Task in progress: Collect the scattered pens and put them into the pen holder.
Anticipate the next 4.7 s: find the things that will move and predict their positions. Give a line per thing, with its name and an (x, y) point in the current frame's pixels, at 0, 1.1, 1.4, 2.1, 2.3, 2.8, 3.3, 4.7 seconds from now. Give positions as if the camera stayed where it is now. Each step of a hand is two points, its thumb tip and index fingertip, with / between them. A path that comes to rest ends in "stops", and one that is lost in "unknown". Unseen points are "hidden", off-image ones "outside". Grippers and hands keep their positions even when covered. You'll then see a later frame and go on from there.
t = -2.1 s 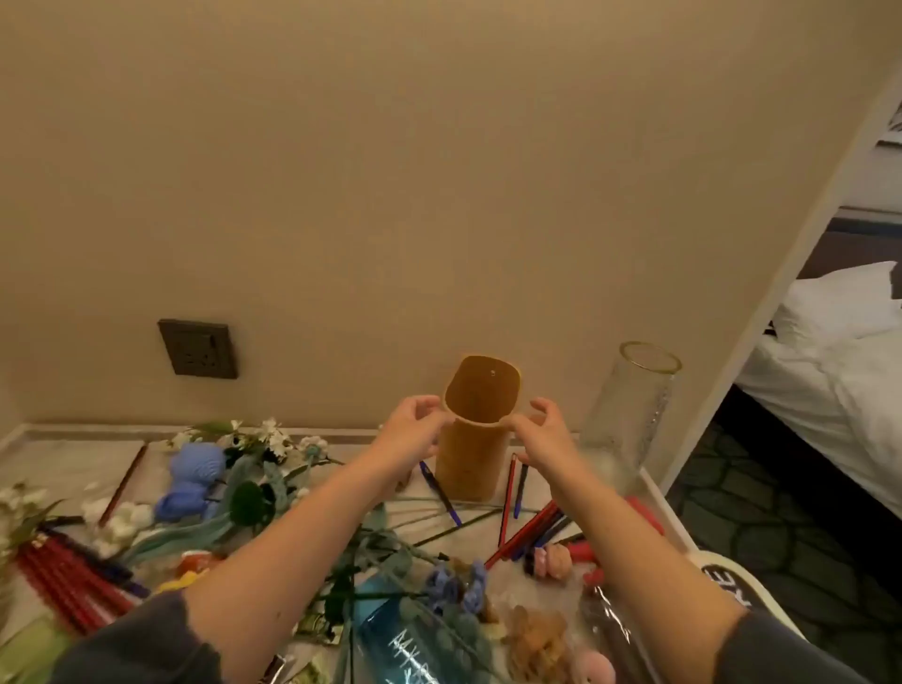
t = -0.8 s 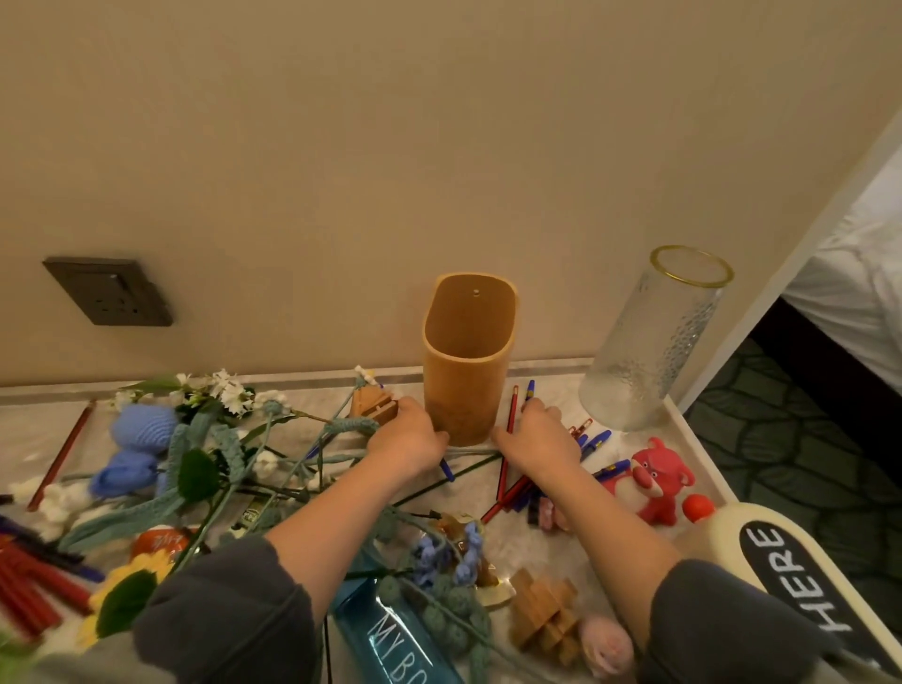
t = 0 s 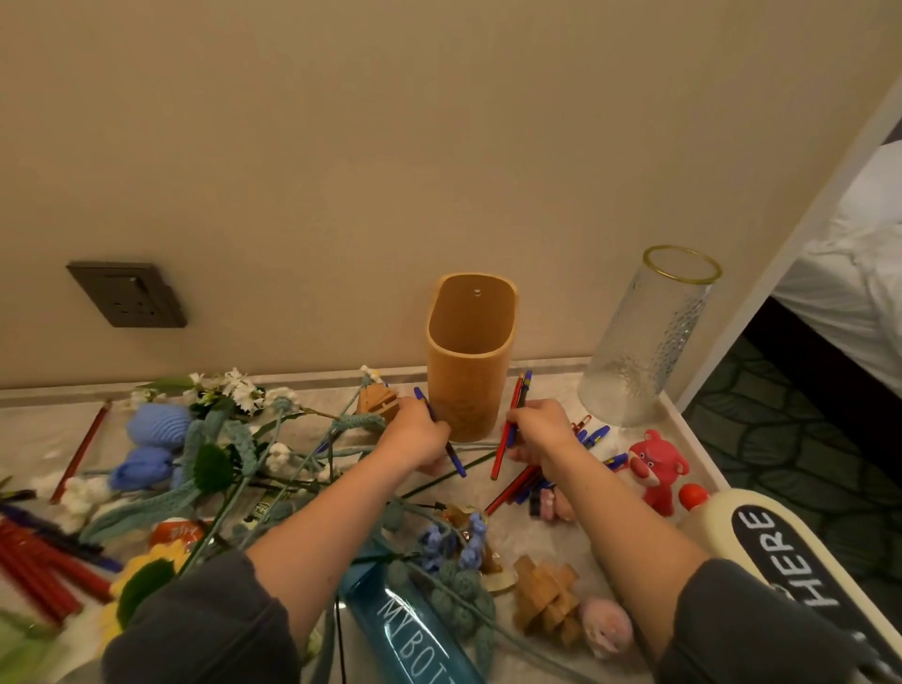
blue ballpoint pen: (440, 432) (458, 264) (464, 281) (464, 343) (478, 348) hidden hidden hidden
red pencil and blue pen pair: (513, 420) (483, 239) (488, 263) (472, 342) stops
bunch of red pencils and blue pens: (519, 485) (519, 485) (519, 485) (519, 485) (519, 485) (519, 485) (553, 450) (545, 459)
left hand: (439, 425)/(423, 415) (475, 275)/(479, 262) (473, 297)/(478, 291) (462, 333)/(464, 310) (468, 322)/(469, 291) (543, 432)/(549, 408) (547, 465)/(531, 449) (548, 468)/(536, 461)
right hand: (512, 416)/(504, 420) (468, 272)/(469, 253) (474, 300)/(472, 277) (477, 336)/(470, 314) (513, 319)/(501, 300) (570, 433)/(553, 416) (579, 457)/(567, 446) (575, 453)/(578, 433)

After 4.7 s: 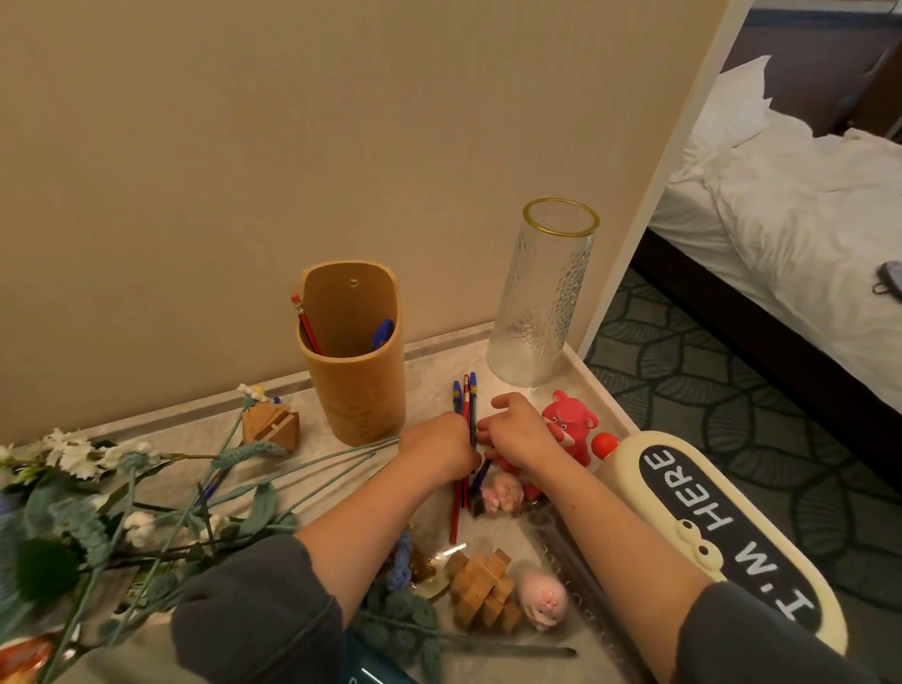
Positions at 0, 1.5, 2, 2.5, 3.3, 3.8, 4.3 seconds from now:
bunch of red pencils and blue pens: (464, 440) (392, 259) (343, 199) (361, 303) (367, 339) (366, 324) (366, 324)
blue ballpoint pen: hidden (476, 444) (476, 444) (476, 444) (476, 444) (476, 444) (481, 418)
blue ballpoint pen: hidden (494, 472) (494, 472) (494, 472) (494, 472) (494, 472) (492, 446)
left hand: (469, 447)/(457, 441) (380, 287)/(392, 291) (344, 230)/(350, 221) (354, 335)/(354, 327) (357, 322)/(330, 306) (466, 401)/(461, 408) (483, 442)/(464, 433)
right hand: (493, 426)/(493, 403) (370, 237)/(378, 269) (309, 179)/(322, 209) (350, 323)/(361, 341) (361, 297)/(358, 285) (486, 401)/(481, 400) (514, 444)/(508, 428)

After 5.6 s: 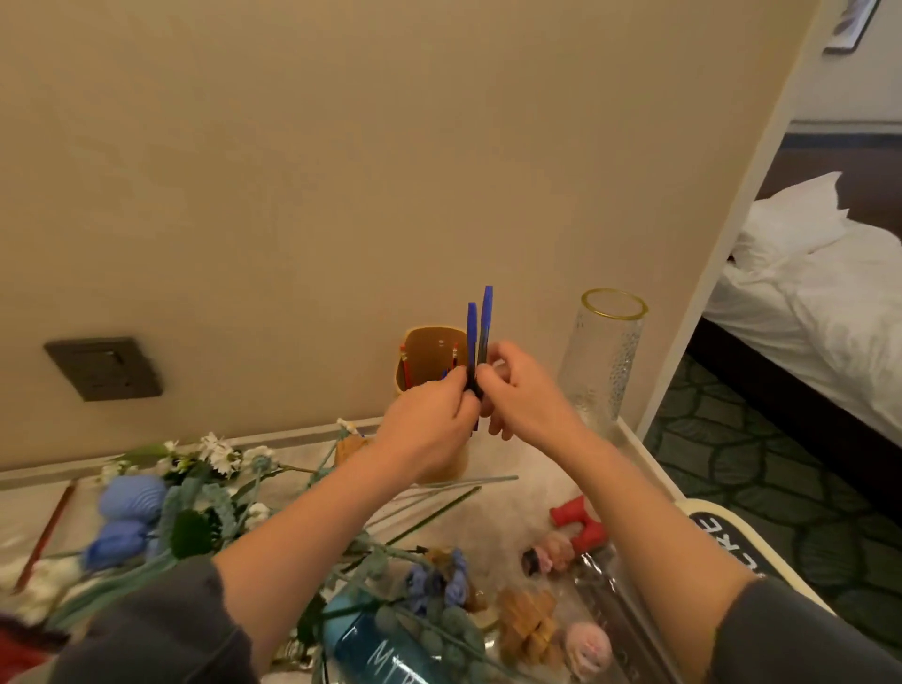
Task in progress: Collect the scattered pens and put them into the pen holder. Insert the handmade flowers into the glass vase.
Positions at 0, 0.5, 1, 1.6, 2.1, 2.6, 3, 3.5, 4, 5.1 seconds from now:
tan pen holder: (430, 378) (430, 378) (430, 378) (436, 402) (439, 404) (440, 393) stops
blue ballpoint pen: (471, 360) (428, 335) (436, 379) hidden hidden hidden hidden hidden hidden hidden
blue ballpoint pen: (483, 348) (436, 337) (439, 376) hidden hidden hidden hidden hidden hidden hidden
small crochet daisy: hidden hidden hidden hidden hidden hidden (267, 500) (267, 500) (267, 500) (232, 508)
small crochet daisy: hidden hidden hidden hidden hidden hidden (322, 478) (322, 478) (322, 478) (345, 465)
left hand: (475, 383)/(475, 393) (430, 356)/(424, 368) (421, 377)/(417, 356) (443, 388)/(406, 353) (436, 396)/(401, 363) (346, 426)/(353, 415) (233, 521)/(240, 506) (249, 590)/(264, 571) (225, 679)/(232, 660) (159, 559)/(166, 580)
right hand: (478, 367)/(474, 372) (432, 350)/(430, 353) (454, 358)/(454, 340) (465, 341)/(471, 349) (467, 360)/(475, 352) (395, 407)/(390, 399) (299, 500)/(291, 499) (289, 577)/(282, 580) (260, 656)/(250, 661) (207, 582)/(214, 574)

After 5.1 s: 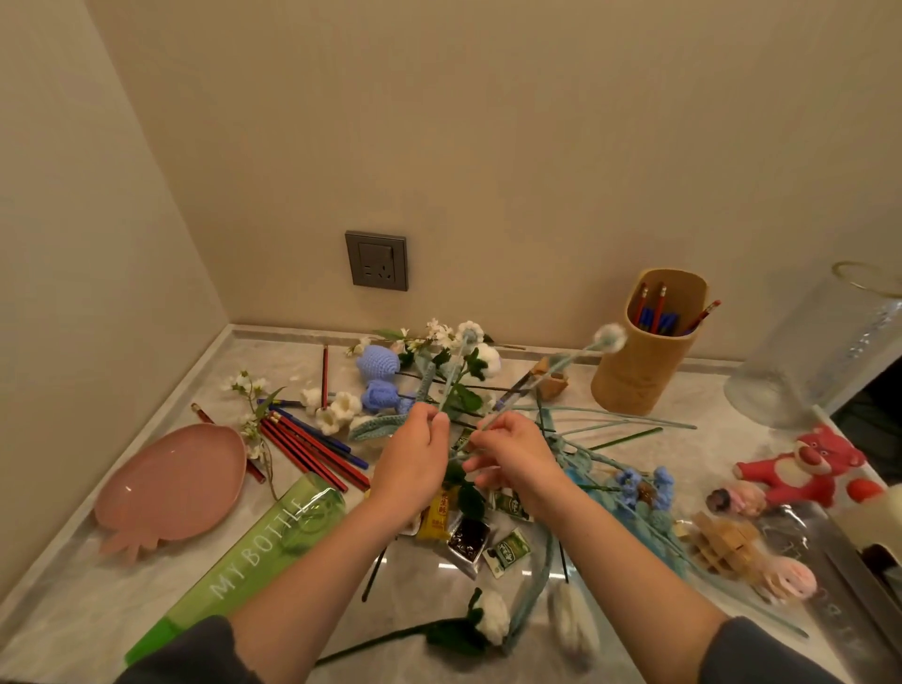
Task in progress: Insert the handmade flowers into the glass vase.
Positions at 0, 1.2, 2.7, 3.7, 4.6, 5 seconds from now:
small crochet daisy: (445, 395) (510, 318) outside (879, 254) (847, 306) (844, 321)
small crochet daisy: (536, 384) (529, 309) outside (901, 261) (897, 271) (899, 272)
left hand: (445, 410)/(447, 426) (499, 355)/(518, 349) outside (848, 264)/(859, 255) (853, 272)/(843, 257) (838, 280)/(825, 260)
right hand: (472, 436)/(474, 433) (495, 427)/(482, 416) outside (878, 262)/(876, 287) (893, 278)/(869, 284) outside

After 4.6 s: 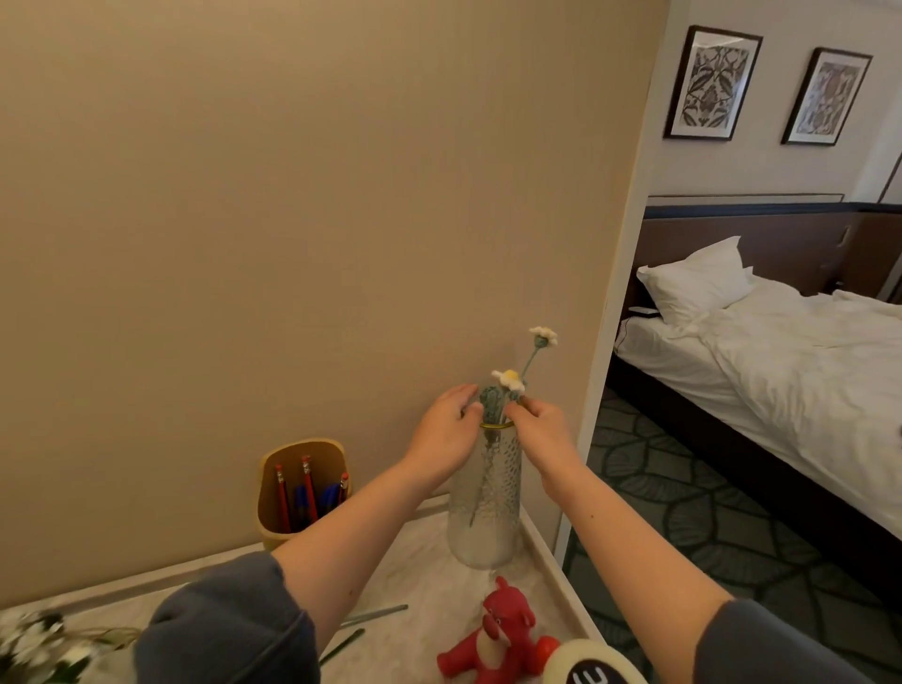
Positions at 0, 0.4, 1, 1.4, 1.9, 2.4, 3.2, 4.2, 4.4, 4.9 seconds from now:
small crochet daisy: (493, 430) (489, 450) stops
blue crochet tulip: outside outside outside outside outside outside outside outside outside (31, 435)
left hand: (475, 402)/(475, 383) (442, 426)/(441, 400) (126, 575)/(149, 551) outside outside outside outside outside outside outside
right hand: (506, 402)/(498, 408) (529, 421)/(545, 395) (235, 547)/(222, 524) outside outside outside outside outside outside (1, 604)/outside

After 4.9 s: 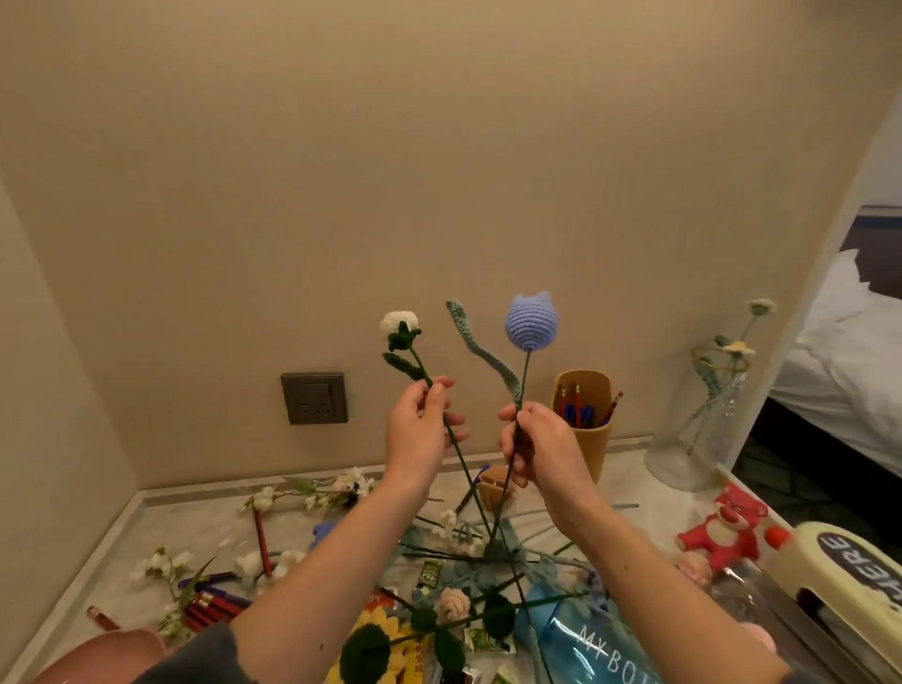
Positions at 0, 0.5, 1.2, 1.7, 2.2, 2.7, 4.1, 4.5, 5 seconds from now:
white and blue crochet rose: (428, 385) (648, 304) (736, 220) (706, 302) (698, 343) (691, 345) (707, 345) stops
blue crochet tulip: (531, 322) (794, 234) (867, 180) (778, 261) (790, 305) (799, 311) hidden hidden hidden
white crochet tulip: hidden hidden hidden hidden hidden hidden outside outside (542, 680)
left hand: (433, 385)/(452, 381) (668, 306)/(679, 297) (752, 226)/(765, 218) (719, 304)/(724, 299) (704, 350)/(711, 363) (706, 350)/(686, 358) (485, 482)/(504, 481) (497, 568)/(504, 550) (496, 526)/(515, 527)
right hand: (518, 413)/(496, 420) (722, 337)/(717, 339) (805, 268)/(801, 267) (752, 327)/(754, 327) (743, 357)/(738, 369) (740, 369)/(733, 378) (509, 503)/(505, 495) (495, 534)/(501, 562) (507, 457)/(505, 485)

